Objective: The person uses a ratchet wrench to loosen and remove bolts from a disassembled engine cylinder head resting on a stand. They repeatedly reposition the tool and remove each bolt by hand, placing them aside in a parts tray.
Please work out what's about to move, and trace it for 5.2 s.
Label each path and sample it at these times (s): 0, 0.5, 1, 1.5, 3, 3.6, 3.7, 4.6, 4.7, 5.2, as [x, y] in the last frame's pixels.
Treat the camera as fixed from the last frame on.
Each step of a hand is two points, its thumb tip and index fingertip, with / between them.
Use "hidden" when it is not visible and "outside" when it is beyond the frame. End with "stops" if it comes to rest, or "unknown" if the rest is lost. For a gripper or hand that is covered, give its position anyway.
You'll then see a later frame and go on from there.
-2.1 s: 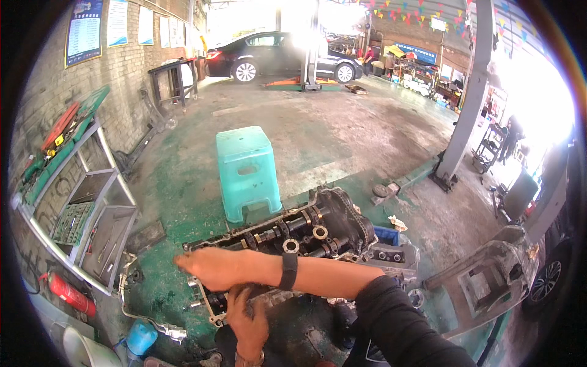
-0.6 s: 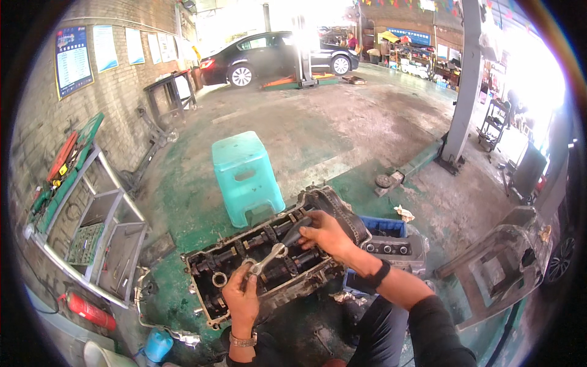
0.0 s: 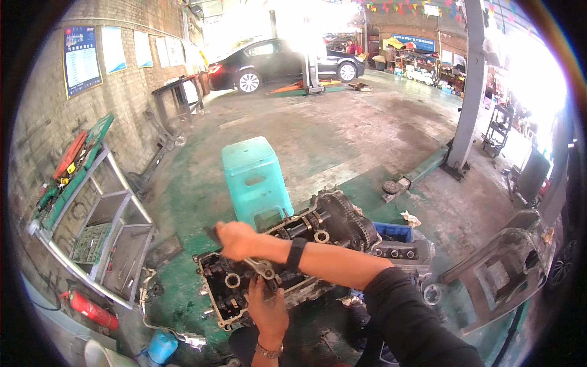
ratchet wrench with black handle: [243, 258] [268, 296] [307, 274] [275, 241] [303, 272] [294, 286] [293, 287] [291, 286] [291, 286] [283, 288]
left hand: [275, 290]/[261, 275] [276, 334]/[275, 331] [262, 275]/[249, 265] [281, 282]/[262, 267] [266, 276]/[256, 266] [267, 289]/[257, 268] [266, 290]/[258, 268] [264, 289]/[257, 271] [260, 288]/[252, 271] [256, 283]/[248, 277]
right hand: [226, 253]/[226, 231] [279, 337]/[266, 333] [329, 283]/[327, 267] [271, 223]/[278, 218] [333, 273]/[329, 261] [315, 294]/[313, 281] [312, 301]/[310, 285] [311, 294]/[311, 280] [310, 296]/[310, 281] [304, 298]/[304, 284]

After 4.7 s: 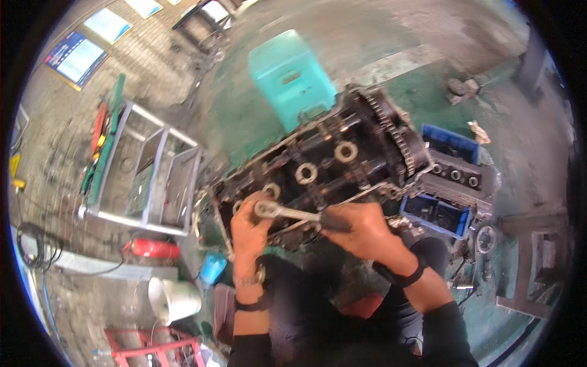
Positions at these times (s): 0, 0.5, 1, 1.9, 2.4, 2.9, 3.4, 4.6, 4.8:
ratchet wrench with black handle: [307, 217] [299, 217] [303, 205] [337, 181] [328, 187] [323, 188] [323, 189] [322, 193] [317, 193]
left hand: [275, 215]/[266, 195] [270, 210]/[262, 202] [271, 209]/[266, 198] [269, 212]/[271, 202] [268, 210]/[265, 204] [269, 213]/[267, 204] [269, 208]/[261, 208] [266, 208]/[259, 207] [266, 209]/[259, 200]
right hand: [325, 233]/[327, 213] [320, 233]/[323, 214] [322, 214]/[326, 198] [347, 202]/[353, 195] [338, 204]/[344, 194] [336, 204]/[345, 197] [336, 206]/[343, 194] stops

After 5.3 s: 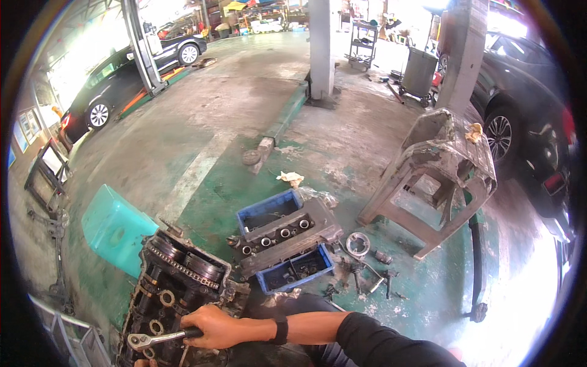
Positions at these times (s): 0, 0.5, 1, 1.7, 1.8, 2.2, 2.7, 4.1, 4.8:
ratchet wrench with black handle: [168, 337] [168, 337] [172, 338] [176, 338] [176, 339] [176, 339] [177, 340] [178, 343] [182, 343]

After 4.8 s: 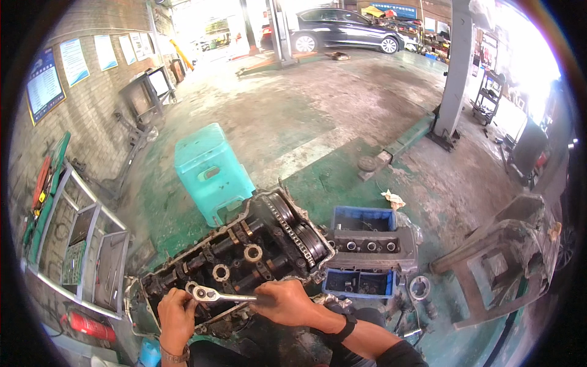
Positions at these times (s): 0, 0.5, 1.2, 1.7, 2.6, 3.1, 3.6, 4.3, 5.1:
left hand: [195, 302]/[189, 302] [195, 307]/[191, 300] [194, 304]/[191, 292] [187, 306]/[182, 295] [193, 298]/[186, 296] [188, 308]/[185, 299] [186, 308]/[179, 297] [189, 301]/[184, 292] [182, 298]/[175, 299]

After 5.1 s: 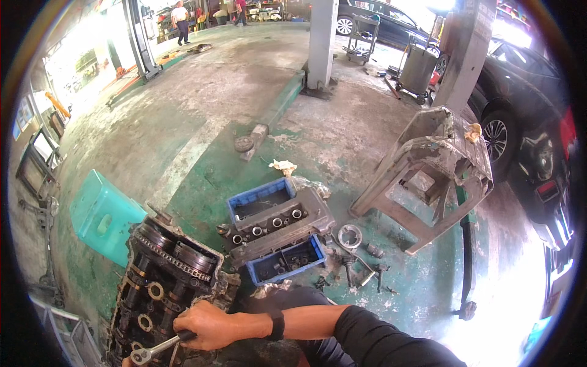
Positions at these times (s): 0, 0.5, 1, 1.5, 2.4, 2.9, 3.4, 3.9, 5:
ratchet wrench with black handle: [166, 345] [167, 345] [167, 345] [168, 344] [244, 277] [350, 261] hidden hidden [200, 363]
dark metal bolt: hidden hidden hidden hidden [227, 333] [335, 261] hidden hidden hidden
left hand: [140, 361]/[138, 364] [141, 362]/[134, 355] [138, 362]/[136, 362] outside/[113, 364] [228, 343]/[216, 330] outside/[137, 363] outside outside outside
right hand: [189, 343]/[185, 331] [190, 344]/[185, 331] [189, 343]/[185, 331] [187, 344]/[187, 331] [239, 327]/[240, 321] [338, 269]/[338, 274] [331, 284]/[329, 289] [333, 267]/[331, 272] outside

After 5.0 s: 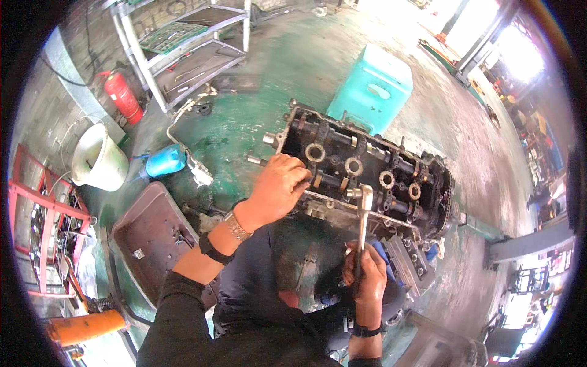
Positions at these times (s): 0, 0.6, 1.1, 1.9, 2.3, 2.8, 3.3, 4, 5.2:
ratchet wrench with black handle: [361, 237] [330, 219] [316, 221] [310, 216] [307, 219] [308, 226] [341, 210] [335, 147] [304, 209]
left hand: [306, 186]/[307, 176] [303, 187]/[309, 167] [298, 188]/[305, 171] [291, 182]/[298, 165] [308, 185]/[310, 171] [305, 184]/[307, 171] [301, 179]/[305, 168] [303, 183]/[302, 170] [262, 185]/[262, 174]
right hand: [364, 250]/[350, 244] [326, 237]/[327, 227] [309, 241]/[321, 228] [302, 235]/[314, 221] [297, 237]/[309, 220] [300, 261]/[317, 239] [355, 230]/[365, 220] [351, 122]/[361, 117] [286, 264]/[287, 253]

